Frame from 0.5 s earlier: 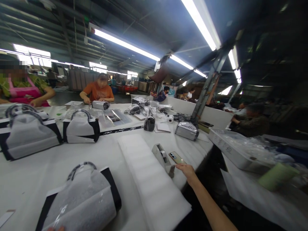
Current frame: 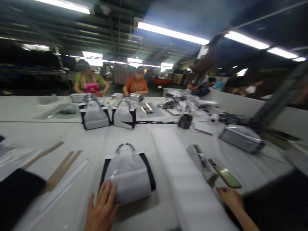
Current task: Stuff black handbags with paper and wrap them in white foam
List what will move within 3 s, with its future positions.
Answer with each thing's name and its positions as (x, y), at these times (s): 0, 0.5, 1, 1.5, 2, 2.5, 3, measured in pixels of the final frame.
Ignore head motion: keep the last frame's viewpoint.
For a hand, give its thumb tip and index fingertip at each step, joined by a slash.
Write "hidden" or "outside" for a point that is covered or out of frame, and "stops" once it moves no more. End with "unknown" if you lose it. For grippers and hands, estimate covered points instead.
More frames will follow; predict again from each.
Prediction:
black handbag wrapped in white foam: (127, 176) (126, 174) (120, 176) (121, 173) (119, 172) (121, 171) (123, 174)
left hand: (110, 200)/(115, 185) (117, 200)/(113, 180) (118, 198)/(112, 179) (119, 196)/(111, 178) (111, 195)/(113, 184) (113, 193)/(113, 183) (112, 197)/(114, 186)

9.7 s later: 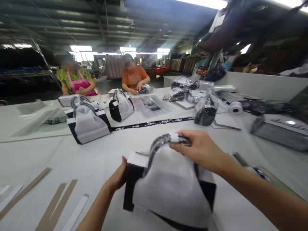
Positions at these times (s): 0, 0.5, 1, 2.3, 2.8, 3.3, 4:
black handbag wrapped in white foam: (169, 187) outside outside outside outside outside outside
left hand: (124, 157)/(140, 159) outside outside outside outside outside outside
right hand: (171, 148)/(174, 147) outside/(136, 215) (158, 222)/(158, 211) outside outside outside outside

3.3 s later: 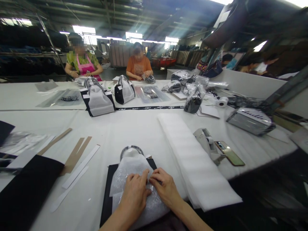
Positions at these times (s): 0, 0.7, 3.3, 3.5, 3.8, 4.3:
left hand: (147, 189)/(149, 172) (150, 197)/(147, 185) unknown
right hand: (151, 177)/(149, 182) (148, 178)/(147, 183) (233, 167)/(230, 172) (229, 171)/(229, 175) (181, 172)/(180, 176) (148, 180)/(150, 180)

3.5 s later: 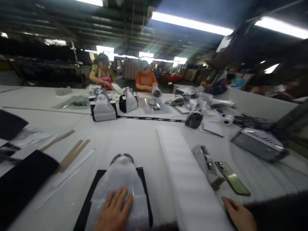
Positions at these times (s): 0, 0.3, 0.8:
right hand: (223, 195)/(223, 200) (161, 184)/(161, 189) (131, 192)/(132, 191)

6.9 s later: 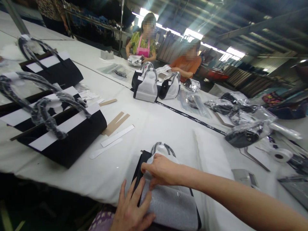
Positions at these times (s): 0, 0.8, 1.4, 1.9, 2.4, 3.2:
black handbag wrapped in white foam: (166, 191) (166, 186) (168, 186) (173, 183) (184, 149) (181, 96)
left hand: (151, 208)/(151, 193) (148, 204)/(149, 189) (159, 196)/(159, 172) unknown
right hand: (149, 184)/(146, 174) (153, 167)/(155, 158) (193, 184)/(188, 173) (198, 198)/(187, 185) (205, 159)/(200, 155) (185, 103)/(187, 101)

